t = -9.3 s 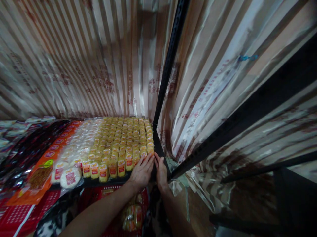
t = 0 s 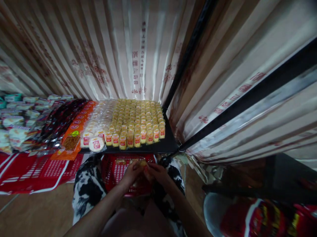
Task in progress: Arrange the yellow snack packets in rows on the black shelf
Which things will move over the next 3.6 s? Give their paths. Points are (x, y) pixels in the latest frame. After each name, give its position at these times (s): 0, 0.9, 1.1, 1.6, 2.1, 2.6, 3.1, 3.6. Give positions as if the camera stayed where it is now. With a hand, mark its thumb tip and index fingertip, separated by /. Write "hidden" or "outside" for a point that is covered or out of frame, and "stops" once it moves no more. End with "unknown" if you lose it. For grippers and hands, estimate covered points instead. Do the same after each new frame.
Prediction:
yellow snack packet with red label: (143, 165) (157, 152) (158, 148) (157, 117) (166, 105) (164, 107) (164, 107) hidden
left hand: (145, 167)/(143, 163) (158, 151)/(158, 143) (159, 146)/(160, 137) (158, 112)/(156, 109) (166, 102)/(166, 98) (164, 104)/(163, 104) stops
right hand: (147, 167)/(144, 166) (161, 149)/(161, 140) (164, 142)/(162, 136) (165, 128)/(168, 125) (163, 130)/(165, 126) stops

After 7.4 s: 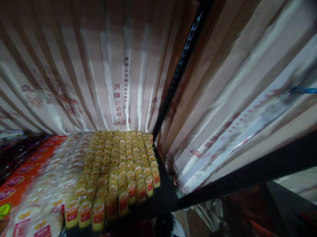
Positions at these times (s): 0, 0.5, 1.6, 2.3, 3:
yellow snack packet with red label: hidden hidden outside outside (155, 156)

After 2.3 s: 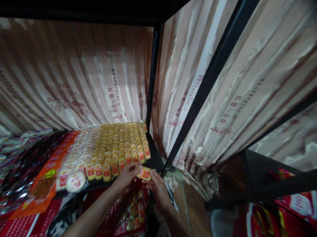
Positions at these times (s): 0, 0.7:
yellow snack packet with red label: (144, 174) (144, 136)
left hand: (144, 166)/(144, 167) (142, 133)/(141, 130)
right hand: (150, 171)/(145, 172) (150, 145)/(151, 141)

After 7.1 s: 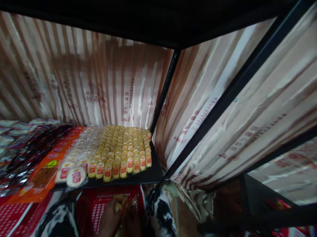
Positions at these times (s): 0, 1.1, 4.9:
yellow snack packet with red label: (118, 206) (142, 166) hidden
left hand: (118, 210)/(120, 201) (141, 160)/(143, 155) unknown
right hand: (125, 203)/(124, 200) (146, 169)/(147, 166) unknown

